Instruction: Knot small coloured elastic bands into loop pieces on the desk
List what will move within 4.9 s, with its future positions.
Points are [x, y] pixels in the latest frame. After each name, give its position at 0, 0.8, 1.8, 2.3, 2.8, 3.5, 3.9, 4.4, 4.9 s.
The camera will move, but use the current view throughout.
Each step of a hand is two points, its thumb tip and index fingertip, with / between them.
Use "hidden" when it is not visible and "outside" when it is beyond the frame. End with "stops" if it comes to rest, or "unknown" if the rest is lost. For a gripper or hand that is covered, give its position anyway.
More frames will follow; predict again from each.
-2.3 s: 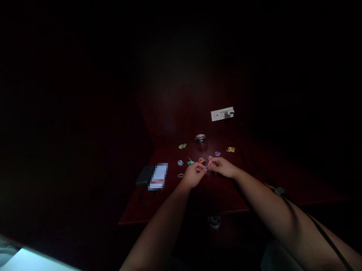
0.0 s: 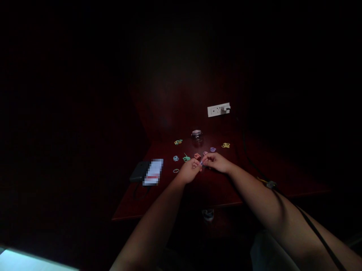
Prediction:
purple elastic band loop: [201, 163] [202, 164] [201, 164] [216, 137] [214, 142] [211, 147] [212, 146] [212, 147] [212, 149]
right hand: [202, 164]/[202, 163] [201, 164]/[203, 165] [201, 164]/[203, 165] [219, 137]/[220, 138] [215, 142]/[216, 143] [214, 146]/[213, 146] [212, 144]/[213, 143] [213, 145]/[214, 145] [214, 147]/[213, 146]

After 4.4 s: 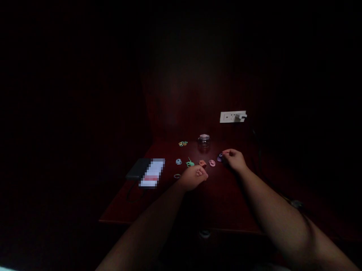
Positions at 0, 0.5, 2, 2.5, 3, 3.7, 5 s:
light green elastic band: hidden hidden hidden [182, 143] [181, 140] [180, 136] [205, 172]
left hand: [208, 176]/[207, 177] [208, 176]/[207, 177] [205, 170]/[204, 171] [178, 143]/[179, 143] unknown
right hand: [222, 154]/[223, 154] [222, 156]/[222, 155] [218, 156]/[218, 152] [201, 169]/[206, 174] [202, 170]/[204, 172] [203, 169]/[206, 174] [205, 173]/[207, 177]

